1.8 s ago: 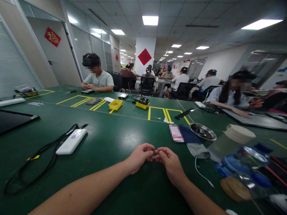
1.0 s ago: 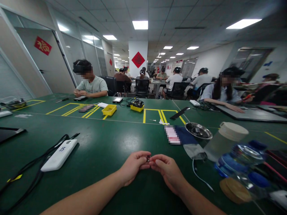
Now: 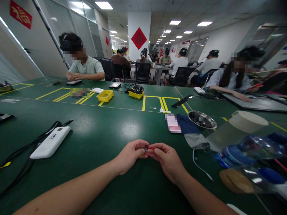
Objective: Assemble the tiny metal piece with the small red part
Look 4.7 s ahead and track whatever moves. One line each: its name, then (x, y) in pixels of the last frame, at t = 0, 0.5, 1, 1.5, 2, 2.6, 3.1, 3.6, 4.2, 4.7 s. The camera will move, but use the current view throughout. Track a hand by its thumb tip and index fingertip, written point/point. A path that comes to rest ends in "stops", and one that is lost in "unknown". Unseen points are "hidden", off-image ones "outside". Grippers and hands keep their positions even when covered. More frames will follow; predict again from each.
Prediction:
left hand: (147, 152)/(150, 145) (147, 150)/(149, 145) (147, 151)/(150, 146) (147, 152)/(150, 145) (147, 152)/(150, 145) (147, 153)/(150, 145) (146, 152)/(150, 147) (148, 154)/(148, 149) (145, 146)/(148, 147) (144, 145)/(148, 146)

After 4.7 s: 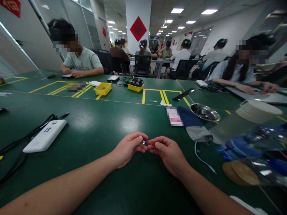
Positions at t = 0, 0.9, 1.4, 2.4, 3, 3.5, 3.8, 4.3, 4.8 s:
left hand: (144, 137)/(147, 138) (147, 144)/(148, 140) (147, 145)/(149, 141) (148, 146)/(149, 141) (148, 146)/(150, 140) (148, 146)/(148, 141) (147, 147)/(150, 140) (147, 145)/(149, 140) (147, 144)/(148, 141)

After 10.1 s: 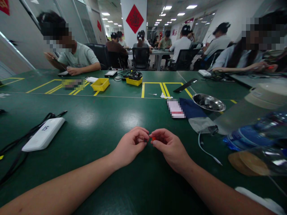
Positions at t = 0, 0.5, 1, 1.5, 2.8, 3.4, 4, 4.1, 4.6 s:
tiny metal piece: (145, 140) (145, 139) (145, 137) (145, 134) (147, 139) (146, 139) (144, 138) (144, 138) (147, 134)
left hand: (145, 143)/(149, 140) (145, 143)/(151, 140) (145, 135)/(148, 135) (143, 130)/(147, 131) (147, 140)/(148, 137) (146, 139)/(148, 133) (144, 140)/(145, 137) (145, 141)/(146, 138) (146, 137)/(148, 130)

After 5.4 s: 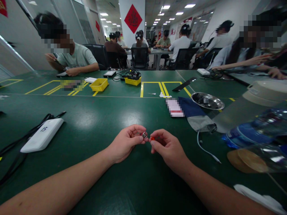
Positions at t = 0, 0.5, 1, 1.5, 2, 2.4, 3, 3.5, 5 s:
left hand: (145, 138)/(145, 131) (144, 135)/(143, 133) (143, 132)/(144, 132) (147, 139)/(145, 133) (147, 139)/(146, 133) (147, 142)/(147, 132) (146, 139)/(149, 133) (147, 141)/(147, 133) (145, 138)/(144, 134)
right hand: (151, 142)/(151, 138) (151, 141)/(152, 138) (152, 140)/(152, 137) (151, 142)/(150, 138) (152, 140)/(150, 134) (154, 138)/(149, 133) (153, 139)/(149, 135) (150, 141)/(153, 138) (155, 134)/(153, 132)

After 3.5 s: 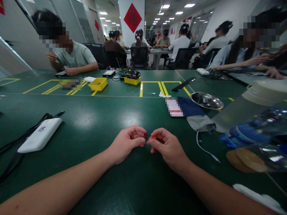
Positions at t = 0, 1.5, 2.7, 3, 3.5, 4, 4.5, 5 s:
right hand: (149, 141)/(152, 137) (155, 133)/(153, 131) (152, 137)/(150, 135) (153, 137)/(152, 135) (151, 139)/(151, 137) stops

